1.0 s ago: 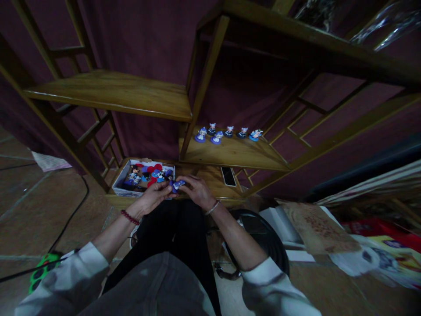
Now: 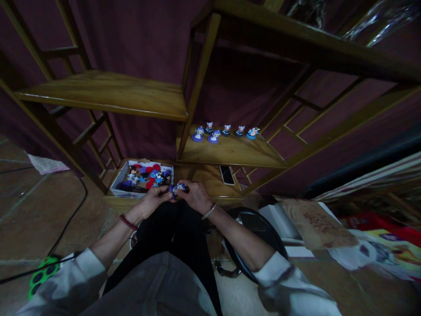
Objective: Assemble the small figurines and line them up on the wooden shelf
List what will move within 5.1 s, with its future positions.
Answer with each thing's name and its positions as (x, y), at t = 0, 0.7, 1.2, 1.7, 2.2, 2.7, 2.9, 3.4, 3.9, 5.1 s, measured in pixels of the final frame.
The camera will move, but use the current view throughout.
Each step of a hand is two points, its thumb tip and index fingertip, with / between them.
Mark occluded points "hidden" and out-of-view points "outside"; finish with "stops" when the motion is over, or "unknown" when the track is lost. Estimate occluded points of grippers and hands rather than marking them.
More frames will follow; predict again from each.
purple and white figurine with round purple base: (177, 189) (176, 189) (177, 182) (182, 180) (190, 181) (201, 180) (203, 180) (205, 181) (202, 183) (200, 184)
left hand: (175, 195)/(178, 192) (174, 195)/(178, 192) (177, 190)/(180, 183) (183, 188)/(185, 181) (191, 188)/(192, 184) (200, 188)/(200, 184) (202, 188)/(202, 184) (203, 190)/(205, 184) (200, 190)/(201, 187) (197, 192)/(200, 190)
right hand: (176, 190)/(175, 187) (175, 190)/(173, 185) (179, 185)/(176, 172) (184, 185)/(182, 174) (192, 186)/(191, 174) (201, 184)/(200, 174) (203, 184)/(202, 174) (206, 185)/(202, 172) (201, 186)/(198, 178) (199, 188)/(196, 181)

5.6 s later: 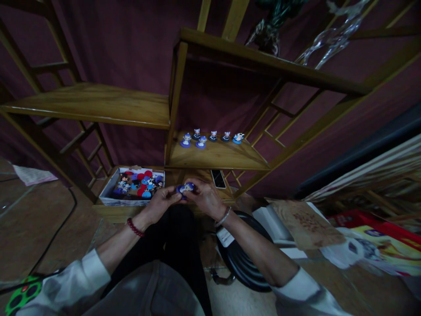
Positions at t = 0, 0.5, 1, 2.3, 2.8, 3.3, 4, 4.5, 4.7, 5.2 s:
purple and white figurine with round purple base: (186, 188) (186, 188) (186, 188) (200, 177) (210, 168) (215, 163) (221, 153) (222, 147) stops
left hand: (183, 196)/(187, 192) (185, 196)/(187, 191) (184, 196)/(188, 190) (202, 182)/(203, 178) (211, 172)/(213, 171) (216, 168)/(217, 166) (218, 166)/(223, 155) (218, 162)/(219, 152) (218, 161)/(219, 151) (222, 159)/(220, 150)
right hand: (185, 191)/(183, 187) (184, 190)/(183, 188) (185, 190)/(183, 185) (197, 186)/(199, 178) (207, 178)/(211, 176) (212, 172)/(214, 164) (218, 161)/(220, 151) (220, 154)/(221, 145) (220, 153)/(221, 145) (220, 151)/(223, 143)

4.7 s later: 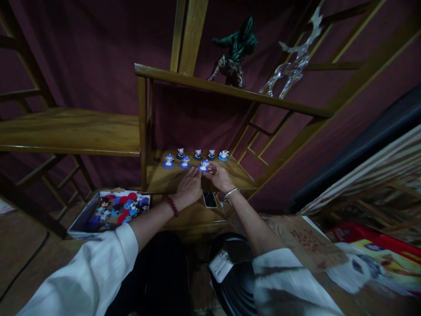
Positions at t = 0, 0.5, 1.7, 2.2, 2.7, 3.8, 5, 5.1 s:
left hand: (200, 183)/(201, 171) (204, 180)/(203, 170) (205, 180)/(201, 171) (205, 179)/(201, 171) (206, 179)/(201, 170) (207, 179)/(201, 171) (200, 184)/(206, 178) (199, 187)/(206, 182)

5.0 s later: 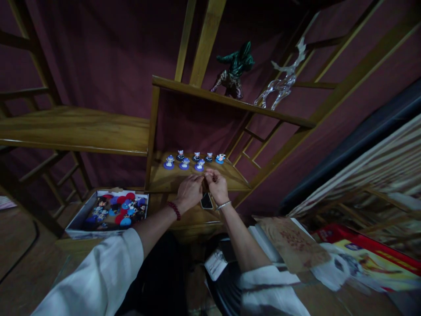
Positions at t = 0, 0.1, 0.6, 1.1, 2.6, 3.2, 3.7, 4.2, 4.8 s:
left hand: (200, 185)/(205, 179) (198, 187)/(205, 183) (178, 206)/(185, 207) (151, 215)/(155, 219) (128, 218)/(131, 217) (129, 218)/(130, 219) (129, 219)/(130, 219) (127, 220)/(127, 221) (126, 221)/(127, 222)
right hand: (206, 174)/(205, 171) (205, 175)/(204, 173) (187, 197)/(184, 193) (158, 213)/(153, 210) (136, 205)/(134, 202) unknown

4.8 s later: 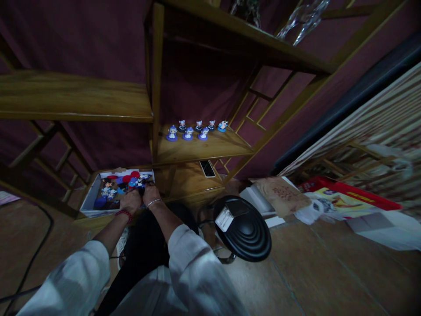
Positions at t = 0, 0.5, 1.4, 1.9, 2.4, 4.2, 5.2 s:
small figurine with round light blue base: (134, 182) (134, 182) (134, 182) (134, 182) (134, 182) (134, 182) (145, 183)
right hand: (147, 191)/(145, 188) (146, 191)/(145, 188) (147, 190)/(145, 189) (146, 190)/(144, 187) (145, 188)/(143, 186) (137, 197)/(140, 190) (148, 187)/(146, 180)

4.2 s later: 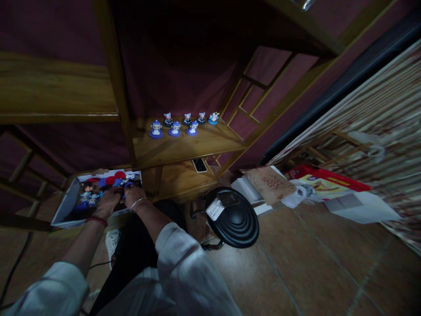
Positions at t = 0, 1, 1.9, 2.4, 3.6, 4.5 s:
small figurine with round light blue base: (119, 183) (131, 184) (130, 185) (128, 185) hidden hidden
left hand: (118, 194)/(125, 190) (127, 188)/(128, 184) (119, 191)/(123, 187) unknown
right hand: (122, 201)/(125, 193) (134, 190)/(131, 182) (133, 190)/(131, 181) (131, 191)/(127, 182) (130, 191)/(127, 188) (127, 195)/(126, 193)

